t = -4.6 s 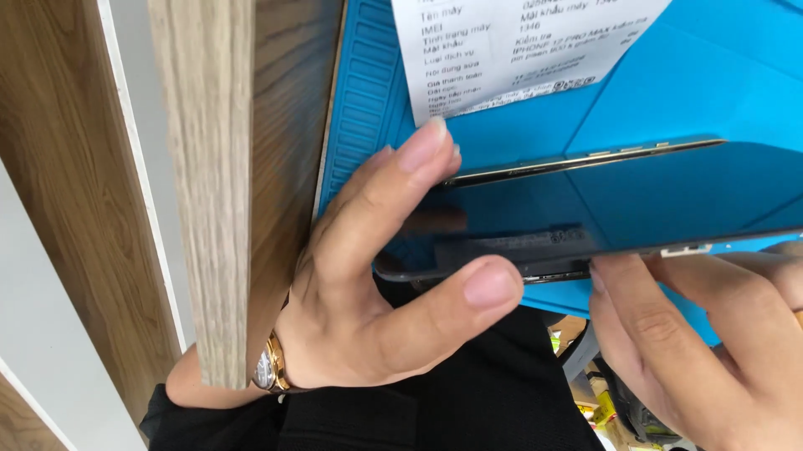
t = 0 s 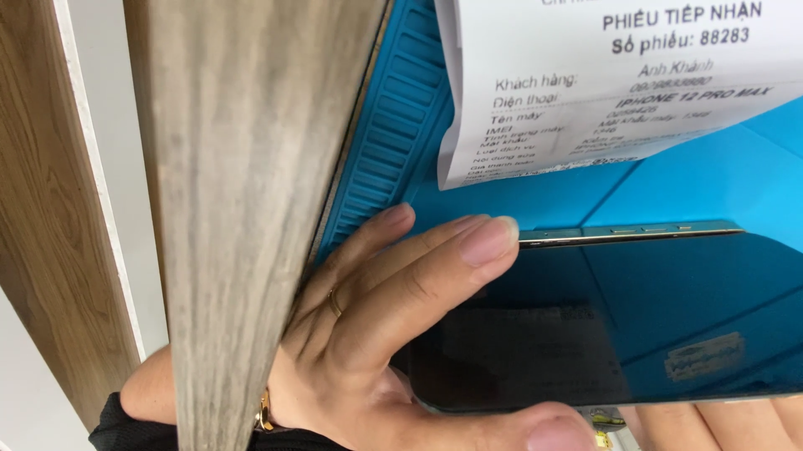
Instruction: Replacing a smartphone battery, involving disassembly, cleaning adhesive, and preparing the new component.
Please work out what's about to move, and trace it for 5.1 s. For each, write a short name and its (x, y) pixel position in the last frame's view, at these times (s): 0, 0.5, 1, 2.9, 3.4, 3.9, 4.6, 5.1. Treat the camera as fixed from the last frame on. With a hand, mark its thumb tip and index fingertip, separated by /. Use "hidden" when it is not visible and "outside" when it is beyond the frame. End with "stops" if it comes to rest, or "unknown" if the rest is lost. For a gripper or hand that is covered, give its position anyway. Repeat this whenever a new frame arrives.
opened iPhone with raised screen: (596, 323) (600, 324) (602, 376) (589, 445) (577, 407) (565, 331) outside outside
small white cleaning wipe: hidden hidden (767, 379) hidden (588, 351) (548, 343) outside (658, 435)
left hand: (585, 420)/(507, 263) (566, 435)/(566, 391) outside/(524, 426) (401, 398)/outside (394, 373)/outside (404, 367)/(505, 382) unknown

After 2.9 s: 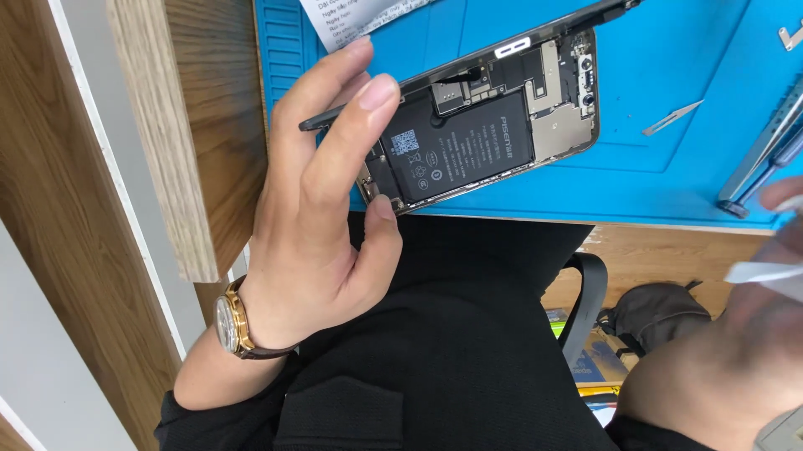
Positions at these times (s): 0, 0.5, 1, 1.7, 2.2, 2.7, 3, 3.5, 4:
opened iPhone with raised screen: (477, 125) (466, 111) (463, 93) (529, 131) (574, 119) (432, 76) (418, 93) (395, 79) (471, 92)
small white cleaning wipe: hidden (505, 128) (479, 140) (582, 137) (557, 143) hidden hidden hidden (481, 120)
left hand: (370, 191)/(382, 97) (363, 181)/(395, 103) (379, 197)/(422, 126) (439, 202)/(435, 105) (458, 197)/(485, 98) (346, 166)/(406, 110) (341, 169)/(411, 132) (318, 153)/(408, 122) (422, 177)/(401, 89)

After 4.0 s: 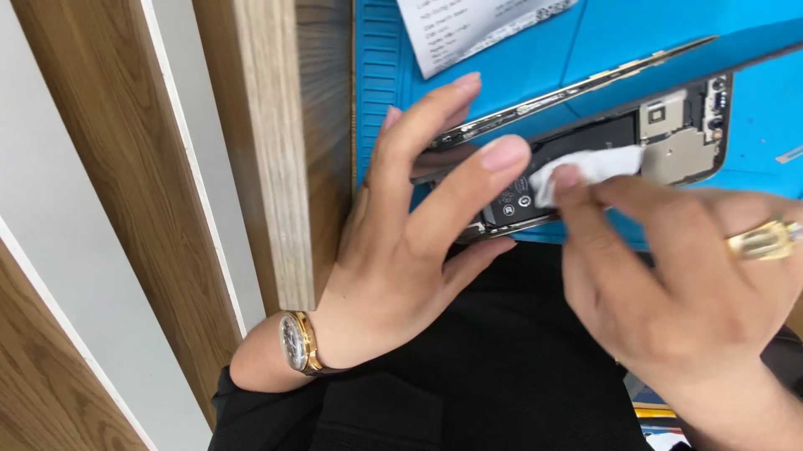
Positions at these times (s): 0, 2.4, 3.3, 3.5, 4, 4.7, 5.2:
opened iPhone with raised screen: (583, 144) (545, 236) (558, 209) (579, 194) (586, 152) (630, 163) outside
small white cleaning wipe: (587, 170) (678, 142) (663, 149) (606, 185) (694, 191) (581, 224) outside
left hand: (507, 220)/(511, 154) (519, 255)/(491, 215) (504, 252)/(522, 177) (505, 262)/(527, 173) (513, 260)/(552, 219) (531, 248)/(557, 195) unknown
right hand: (575, 192)/(557, 179) (655, 161)/(664, 174) (608, 211)/(637, 210) (593, 234)/(561, 221) (634, 185)/(606, 190) (616, 277)/(610, 256) outside

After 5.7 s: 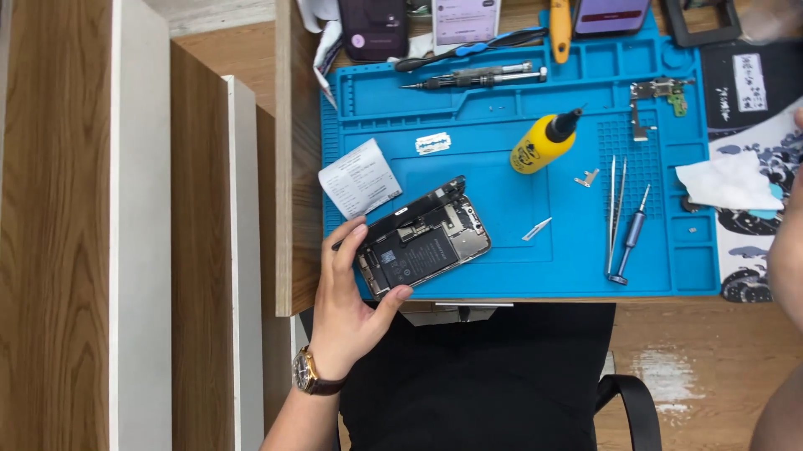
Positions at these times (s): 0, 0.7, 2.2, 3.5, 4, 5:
opened iPhone with raised screen: (420, 244) (331, 258) (345, 283) (349, 282) (340, 282) (331, 281)
black smartphone with passcode screen: (373, 28) (373, 28) outside outside (346, 9) (348, 12)
left hand: (404, 287)/(363, 231) (341, 302)/(301, 242) (347, 323)/(310, 257) (350, 323)/(315, 262) (344, 323)/(309, 260) (339, 321)/(303, 260)
right hand: (777, 172)/(790, 127) (362, 84)/(314, 45) (257, 11)/outside (314, 4)/outside (310, 38)/outside (309, 48)/outside

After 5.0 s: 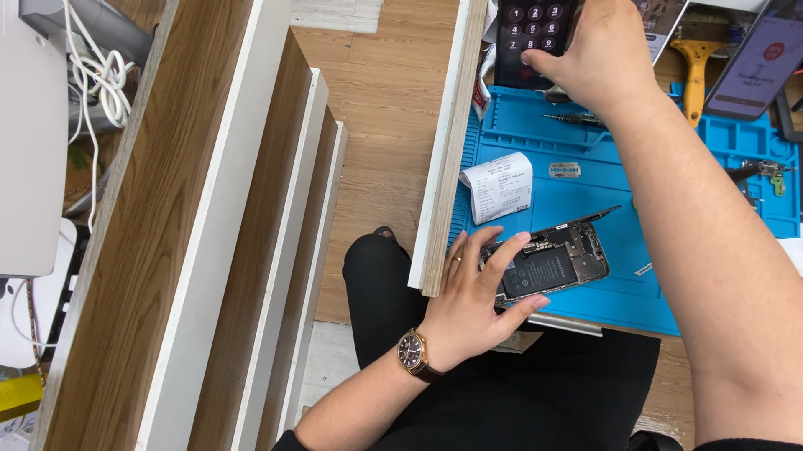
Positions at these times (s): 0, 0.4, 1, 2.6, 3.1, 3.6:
black smartphone with passcode screen: (532, 35) (531, 36) (531, 32) (522, 49) stops
right hand: (528, 54)/outside (515, 38)/outside (505, 16)/outside (508, 18)/(522, 27) unknown

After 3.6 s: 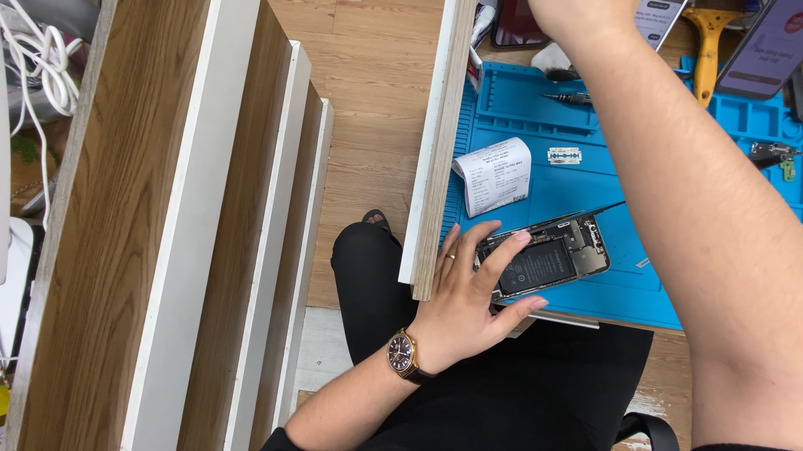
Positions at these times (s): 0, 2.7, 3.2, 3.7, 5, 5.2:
opened iPhone with raised screen: (550, 258) (570, 234) (584, 210) (576, 213) (552, 227) (535, 227)
left hand: (541, 304)/(524, 239) (554, 295)/(539, 227) (560, 272)/(549, 211) (568, 264)/(547, 212) (549, 254)/(536, 218) (547, 255)/(537, 219)

